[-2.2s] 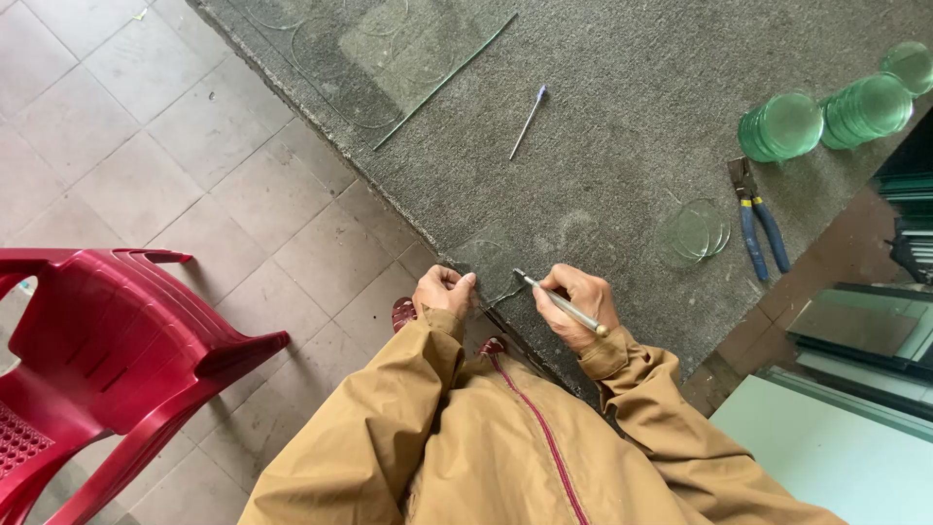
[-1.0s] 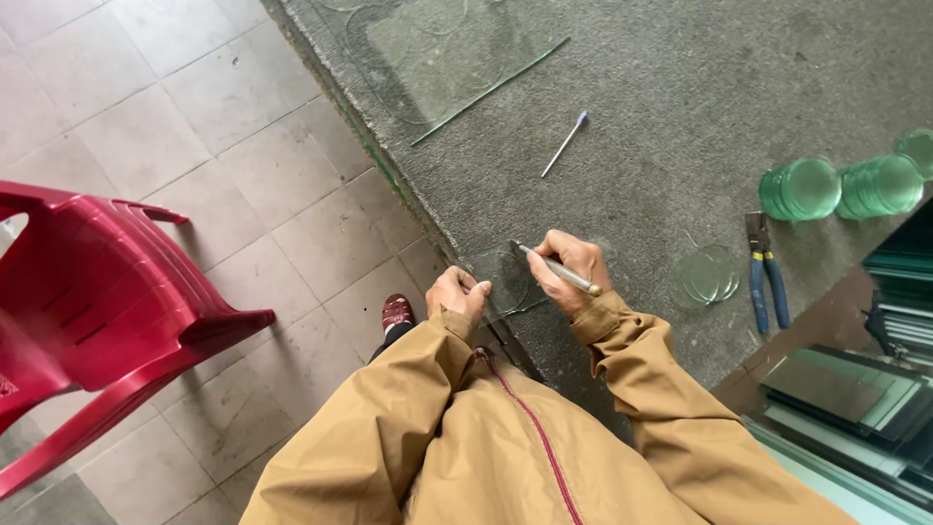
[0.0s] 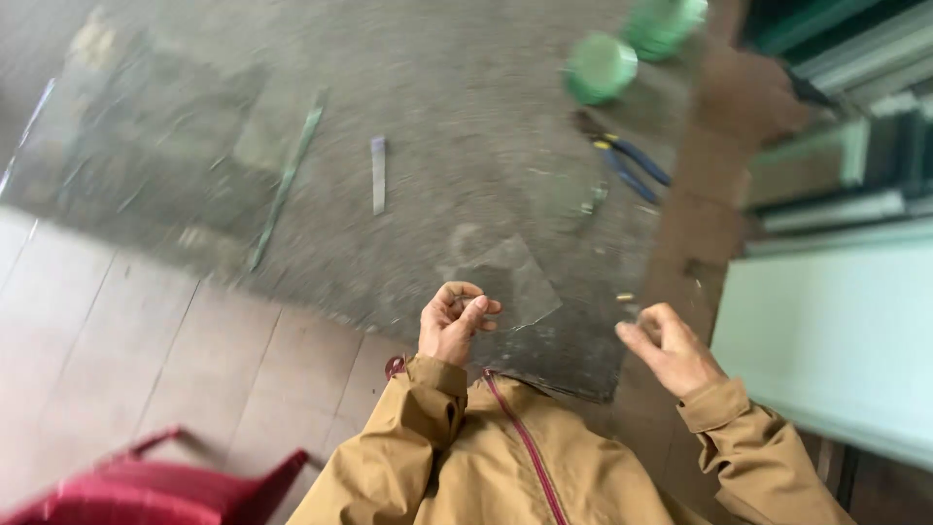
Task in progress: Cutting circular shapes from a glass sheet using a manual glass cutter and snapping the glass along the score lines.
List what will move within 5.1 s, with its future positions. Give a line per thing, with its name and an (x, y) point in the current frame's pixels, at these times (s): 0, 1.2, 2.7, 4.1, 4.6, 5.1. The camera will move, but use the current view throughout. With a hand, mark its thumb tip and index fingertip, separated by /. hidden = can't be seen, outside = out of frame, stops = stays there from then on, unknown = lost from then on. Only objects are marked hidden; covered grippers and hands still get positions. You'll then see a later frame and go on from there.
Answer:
pen-style glass cutter with brass knob: (636, 316) (733, 372) (755, 324) (742, 321) (781, 341) (722, 327)
small clear glass piece with a circular cut: (510, 286) (793, 347) (759, 312) (771, 287) (827, 298) (703, 263)
left hand: (486, 298)/(480, 291) (665, 349)/(660, 343) (652, 316)/(648, 315) (667, 308)/(660, 311) (692, 317)/(689, 318) (618, 276)/(617, 270)
right hand: (619, 325)/(637, 323) (742, 381)/(734, 381) (768, 345)/(758, 344) (746, 350)/(745, 342) (784, 369)/(788, 361) (731, 354)/(725, 347)

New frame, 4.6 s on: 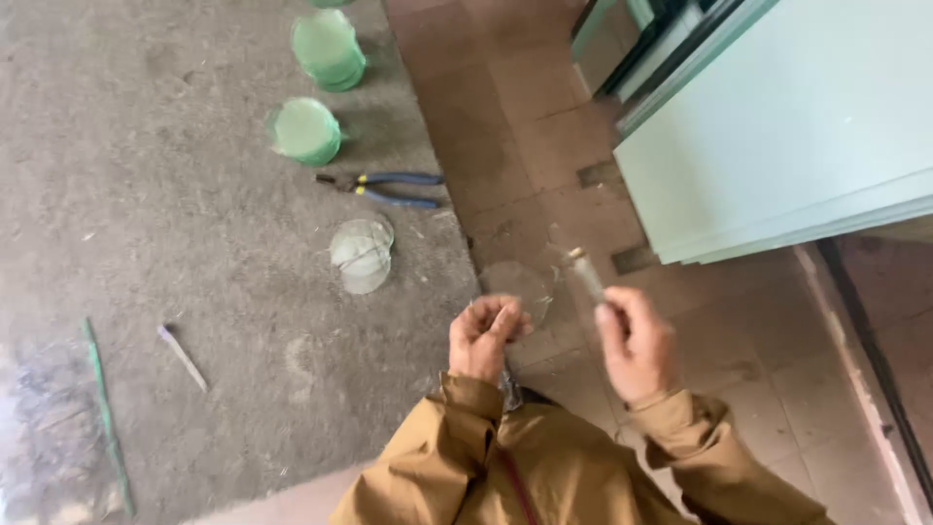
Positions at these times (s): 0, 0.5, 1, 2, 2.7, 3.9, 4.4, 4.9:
pen-style glass cutter with brass knob: (590, 281) (543, 296) (549, 319) (147, 394) (288, 417) (289, 363) (159, 414) (6, 474)
small clear glass piece with a circular cut: (513, 295) (436, 301) (351, 263) hidden outside stops
left hand: (513, 306)/(515, 305) (438, 308)/(439, 299) (372, 277)/(361, 275) outside outside unknown
right hand: (604, 307)/(606, 295) (562, 318)/(558, 311) (571, 343)/(567, 330) (119, 404)/(161, 422) (270, 411)/(280, 410) (277, 366)/(272, 370) (513, 323)/(512, 334) unknown

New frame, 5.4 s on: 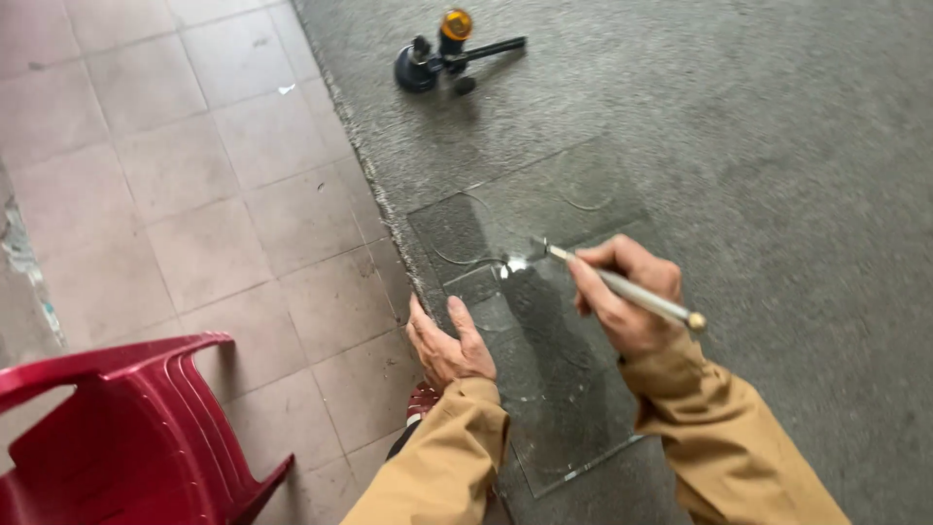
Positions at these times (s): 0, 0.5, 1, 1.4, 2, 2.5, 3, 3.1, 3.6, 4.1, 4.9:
pen-style glass cutter with brass knob: (624, 287) (543, 197) (535, 196) (534, 197) (539, 208) (546, 215) (548, 221) (549, 222) (553, 232) (559, 246) (575, 284)
left hand: (449, 300)/(410, 294) (469, 295)/(407, 292) stops
right hand: (573, 260)/(572, 263) (503, 189)/(508, 189) (499, 185)/(505, 185) (498, 186)/(507, 186) (508, 196)/(516, 197) (513, 204)/(521, 206) (516, 209)/(523, 210) (516, 211)/(523, 212) (521, 219)/(527, 221) (525, 233)/(533, 236) (539, 268)/(549, 271)

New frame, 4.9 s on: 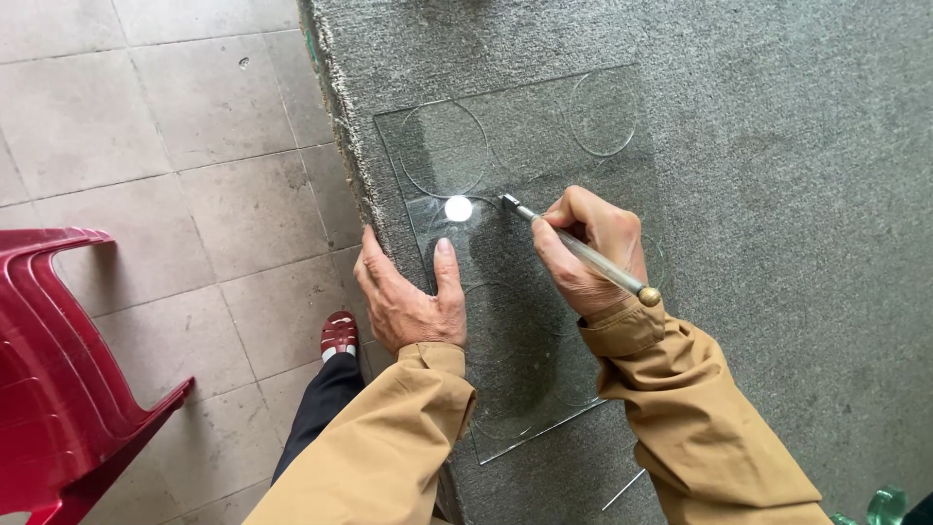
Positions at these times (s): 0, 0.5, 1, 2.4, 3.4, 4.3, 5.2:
pen-style glass cutter with brass knob: (580, 249) (582, 265) (585, 284) (602, 370) (619, 433) (630, 490) (660, 217)
large glass sheet scored with circles: (528, 258) (528, 258) (528, 258) (528, 258) (528, 258) (528, 258) (544, 272)
left hand: (443, 245)/(365, 226) (441, 244)/(364, 224) (440, 244)/(365, 225) (438, 244)/(365, 226) (440, 242)/(368, 229) (440, 241)/(369, 230) (356, 297)/(353, 285)
right hand: (539, 222)/(551, 228) (544, 238)/(555, 244) (547, 255)/(558, 262) (566, 335)/(577, 350) (579, 393)/(597, 416) (593, 449)/(616, 473) (638, 222)/(660, 229)

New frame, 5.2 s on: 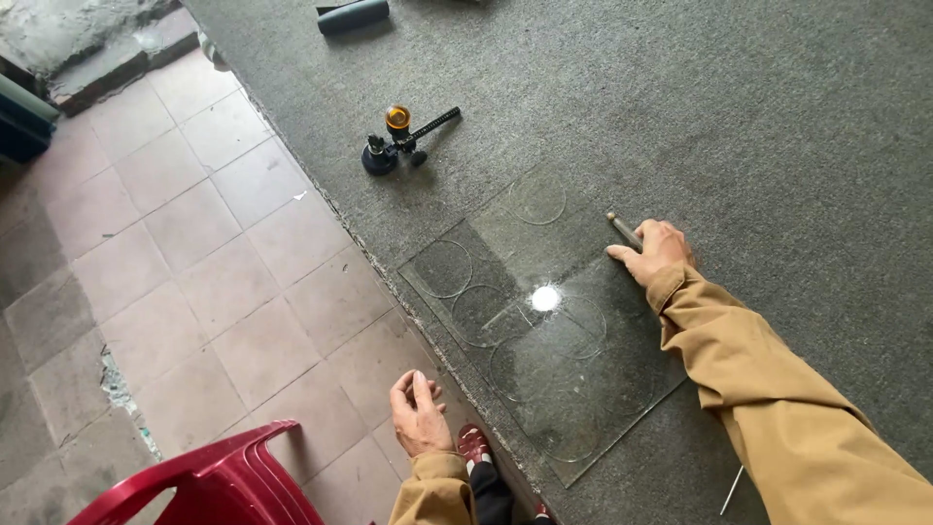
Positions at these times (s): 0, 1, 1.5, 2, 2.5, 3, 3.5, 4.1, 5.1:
pen-style glass cutter with brass knob: (628, 235) (577, 281) (575, 284) (666, 335) (630, 518) (613, 462) (632, 476) (643, 491) (643, 491)
large glass sheet scored with circles: (551, 314) (508, 342) (510, 350) (501, 352) (503, 319) (523, 293) (529, 305) (536, 308) (657, 254)
left hand: (417, 375)/(418, 371) (406, 352)/(429, 377) (407, 358)/(432, 384) (415, 358)/(428, 375) (422, 357)/(430, 364) (446, 318)/(440, 334) (476, 378)/(437, 385) (473, 382)/(444, 377) (478, 374)/(456, 373)
right hand: (611, 247)/(637, 243) (561, 285)/(586, 281) (558, 285)/(582, 281) (647, 337)/(660, 331) outside (618, 468)/(631, 471) (623, 444)/(643, 433) (641, 296)/(662, 268) (745, 295)/(744, 295)

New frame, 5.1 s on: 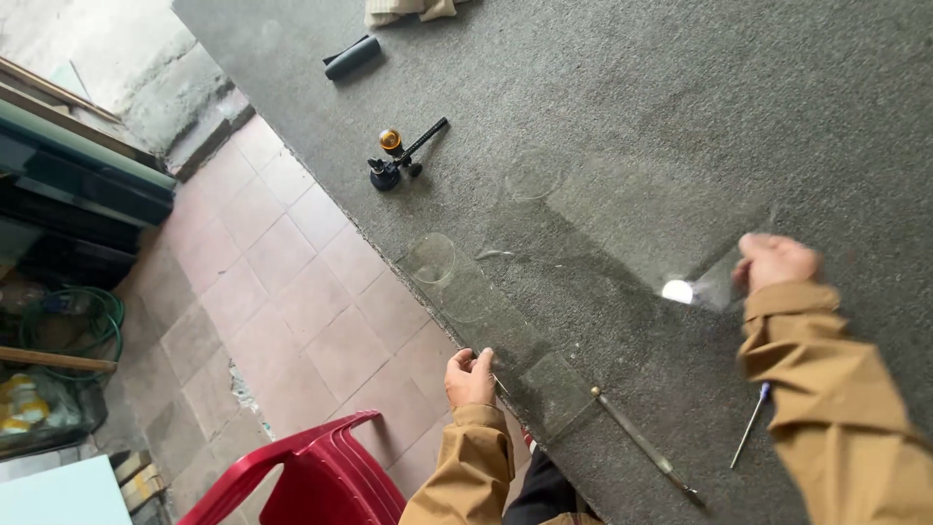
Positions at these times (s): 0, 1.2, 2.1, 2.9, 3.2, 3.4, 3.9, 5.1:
pen-style glass cutter with brass knob: (644, 445) (655, 440) (892, 457) outside outside outside outside outside
large glass sheet scored with circles: (641, 219) (675, 235) stops
narrow glass strip scored with circles: (496, 338) (499, 353) (635, 441) (680, 414) (678, 421) (677, 422) (672, 422) (667, 432)
left hand: (486, 351)/(472, 353) (433, 274)/(415, 269) (496, 455)/(503, 448) (592, 497)/(588, 497) stops
right hand: (741, 246)/(741, 246) (628, 445)/(648, 450) (847, 466)/(871, 487) outside outside (666, 512)/(670, 518) outside outside

